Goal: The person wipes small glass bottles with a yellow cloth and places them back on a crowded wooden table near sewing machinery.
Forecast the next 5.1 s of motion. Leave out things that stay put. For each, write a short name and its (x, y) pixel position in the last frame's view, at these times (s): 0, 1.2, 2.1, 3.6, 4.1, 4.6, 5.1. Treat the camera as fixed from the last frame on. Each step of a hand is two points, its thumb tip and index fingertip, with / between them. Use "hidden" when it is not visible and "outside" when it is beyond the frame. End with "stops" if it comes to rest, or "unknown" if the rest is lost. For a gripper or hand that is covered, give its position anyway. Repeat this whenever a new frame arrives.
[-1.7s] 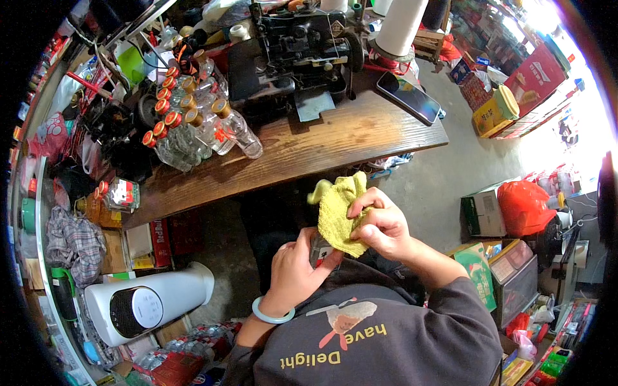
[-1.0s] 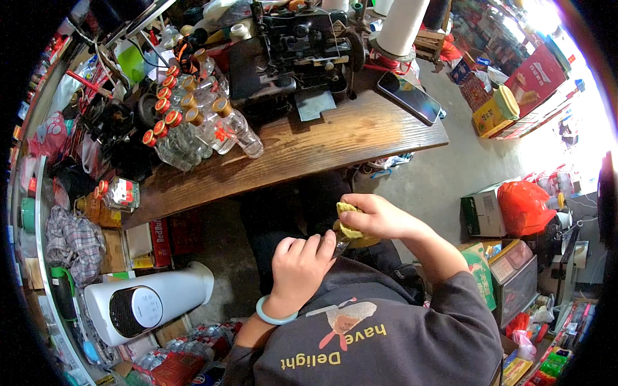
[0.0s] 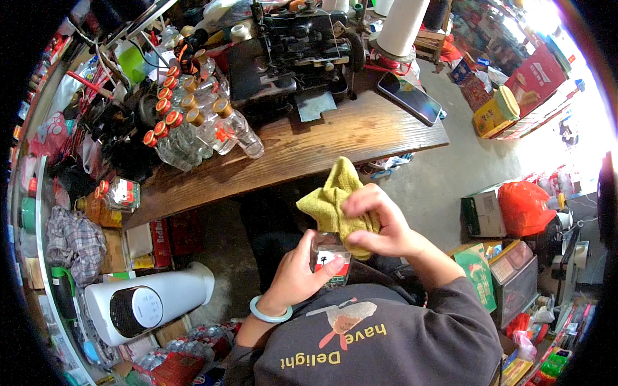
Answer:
yellow cloth: (334, 201) (344, 237) (329, 236) (351, 244) (340, 246) (350, 242) (323, 266)
small flat glass bottle with red cap: (329, 259) (317, 240) (295, 234) (325, 242) (316, 237) (323, 244) (287, 229)
left hand: (341, 259)/(328, 236) (316, 238)/(317, 218) (294, 236)/(293, 210) (340, 256)/(317, 229) (335, 252)/(314, 229) (339, 253)/(321, 231) (297, 241)/(282, 215)
right hand: (354, 238)/(346, 213) (332, 241)/(324, 215) (325, 252)/(316, 218) (339, 216)/(335, 222) (329, 232)/(328, 216) (339, 220)/(335, 220) (316, 254)/(316, 235)

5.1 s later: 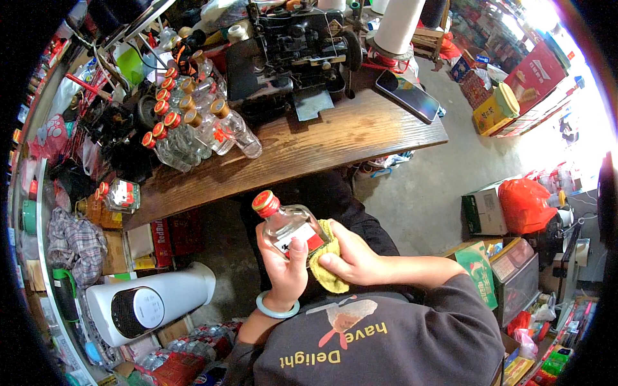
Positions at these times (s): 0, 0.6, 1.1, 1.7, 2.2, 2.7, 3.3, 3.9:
yellow cloth: (326, 265) (326, 240) (332, 238) (319, 250) (325, 245) (328, 248) (347, 250) (350, 216)
small flat glass bottle with red cap: (290, 229) (295, 228) (309, 227) (283, 239) (291, 229) (308, 236) (331, 264) (337, 250)
left hand: (299, 241)/(284, 215) (276, 233)/(281, 203) (302, 236)/(311, 206) (252, 237)/(285, 202) (258, 225)/(284, 205) (304, 241)/(298, 220) (316, 243)/(335, 225) (355, 264)/(329, 222)
right hand: (319, 254)/(319, 235) (316, 274)/(332, 243) (313, 253)/(333, 224) (309, 271)/(325, 233) (316, 258)/(331, 234) (319, 253)/(339, 236) (330, 249)/(330, 223) (337, 203)/(347, 196)

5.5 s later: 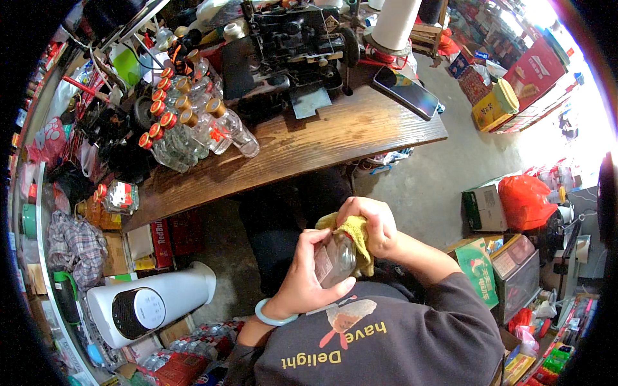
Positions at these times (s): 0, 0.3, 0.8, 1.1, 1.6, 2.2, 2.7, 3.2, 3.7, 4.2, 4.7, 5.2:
yellow cloth: (357, 236) (346, 222) (357, 230) (349, 220) (355, 203) (343, 218) (338, 216) (337, 220) stops
small flat glass bottle with red cap: (335, 259) (328, 265) (326, 261) (328, 258) (338, 248) (162, 216) (130, 198) (135, 196) (129, 196) stops
small flat glass bottle with red cap: (166, 156) (166, 156) (166, 156) (166, 156) (166, 156) (166, 156) (166, 156) (166, 156) (166, 156) (167, 153) (162, 188) (258, 228)
left hand: (350, 281)/(331, 234) (307, 268)/(355, 251) (302, 261)/(353, 246) (318, 270)/(347, 242) (349, 262)/(345, 222) (177, 207)/(158, 203) (140, 188)/(127, 199) (151, 203)/(143, 212) (162, 198)/(145, 201) (185, 160)/(164, 149) (172, 196)/(155, 188) (244, 233)/(255, 205)
right hand: (357, 211)/(344, 221) (358, 225)/(355, 224) (357, 215)/(349, 224) (351, 224)/(352, 224) (348, 232)/(349, 223) (342, 233)/(341, 222) (337, 226)/(337, 217) (339, 226)/(340, 219) (341, 225)/(340, 219) (342, 230)/(341, 223) (340, 232)/(339, 227) (348, 224)/(337, 204)

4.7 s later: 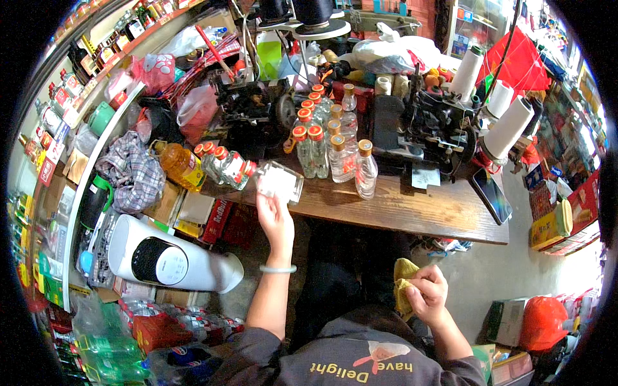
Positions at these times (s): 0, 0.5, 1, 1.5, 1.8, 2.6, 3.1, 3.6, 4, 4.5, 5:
yellow cloth: (403, 280) (409, 276) (407, 282) (413, 270) (412, 279) (420, 279) (405, 306) (414, 304) (424, 302) (414, 297) (420, 313)
small flat glass bottle with red cap: (276, 180) (357, 256) (387, 274) (388, 308) (387, 301) (385, 316) (390, 307) (400, 308) (405, 301) (400, 299) (408, 297)
left hand: (278, 191)/(265, 176) (340, 254)/(355, 237) (369, 259)/(396, 263) (381, 272)/(397, 281) (380, 270)/(402, 279) (399, 320)/(401, 297) (398, 321)/(394, 290) (404, 323)/(409, 292) (409, 311)/(407, 278) (405, 302)/(419, 286) (411, 313)/(416, 278)
right hand: (405, 287)/(406, 284) (418, 283)/(418, 265) (377, 321)/(382, 312) (401, 282)/(410, 272) (394, 301)/(398, 284) (404, 299)/(406, 289) (405, 304)/(409, 293) (418, 290)/(423, 292) (433, 269)/(424, 281) (422, 283)/(426, 284) (438, 271)/(423, 278)

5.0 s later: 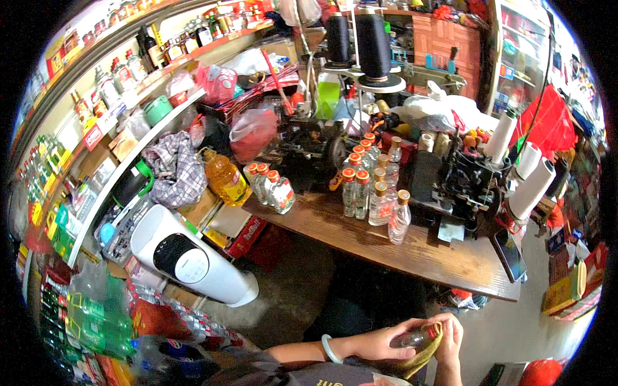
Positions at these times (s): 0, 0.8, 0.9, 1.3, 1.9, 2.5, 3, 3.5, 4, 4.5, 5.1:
yellow cloth: (423, 355) (420, 353) (420, 346) (422, 349) (436, 321) (422, 316) (415, 317) (405, 328) (407, 328) (407, 326) (398, 333)
small flat glass bottle with red cap: (414, 338) (401, 347) (403, 344) (405, 343) (396, 324) (395, 325) (396, 324) (387, 304) (386, 311) (382, 303) (387, 311)
left hand: (414, 353)/(426, 322) (405, 349)/(418, 339) (409, 354)/(419, 334) (409, 358)/(416, 322) (381, 302)/(416, 312) (381, 307)/(410, 314) (383, 311)/(405, 308) (388, 306)/(399, 299) (380, 296)/(407, 300) (376, 292)/(397, 285) (372, 297)/(397, 307)
right hand: (447, 317)/(432, 323) (429, 331)/(425, 328) (423, 330)/(424, 328) (435, 318)/(425, 326) (440, 323)/(451, 317) (396, 339)/(400, 328) (395, 341)/(397, 325) (383, 355)/(375, 349) (384, 352)/(373, 346) (391, 348)/(381, 338) (390, 354)/(380, 348)

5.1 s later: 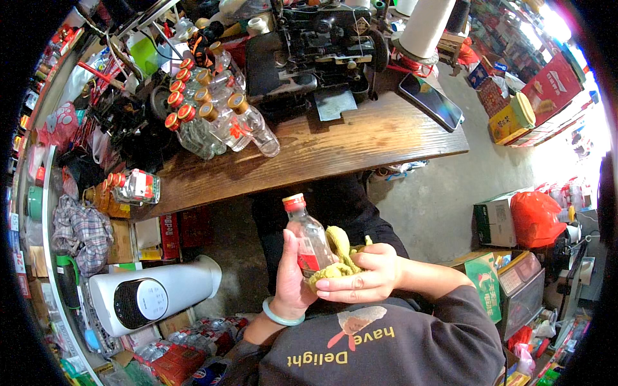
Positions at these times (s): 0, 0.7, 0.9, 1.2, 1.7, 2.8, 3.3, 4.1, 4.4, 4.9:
yellow cloth: (338, 259) (340, 256) (347, 253) (343, 258) (340, 264) (343, 252) (354, 245) (371, 274) (355, 265) (351, 240)
small flat glass bottle with red cap: (309, 241) (335, 272) (333, 260) (337, 274) (299, 252) (333, 275) (342, 274) (347, 258) (331, 248) (330, 245)
left hand: (282, 234)/(318, 230) (314, 242)/(347, 241) (315, 239)/(349, 238) (315, 240)/(349, 240) (282, 224)/(313, 248) (313, 251)/(342, 241) (351, 281)/(337, 259) (358, 270)/(337, 253) (343, 253)/(322, 244) (339, 247)/(319, 240)
right hand: (346, 284)/(327, 290) (353, 260)/(336, 253) (354, 281)/(335, 281) (356, 261)/(339, 254) (346, 291)/(325, 294) (355, 269)/(341, 259) (363, 269)/(355, 250) (371, 232)/(349, 238) (351, 248)/(345, 235) (349, 260)/(345, 245)

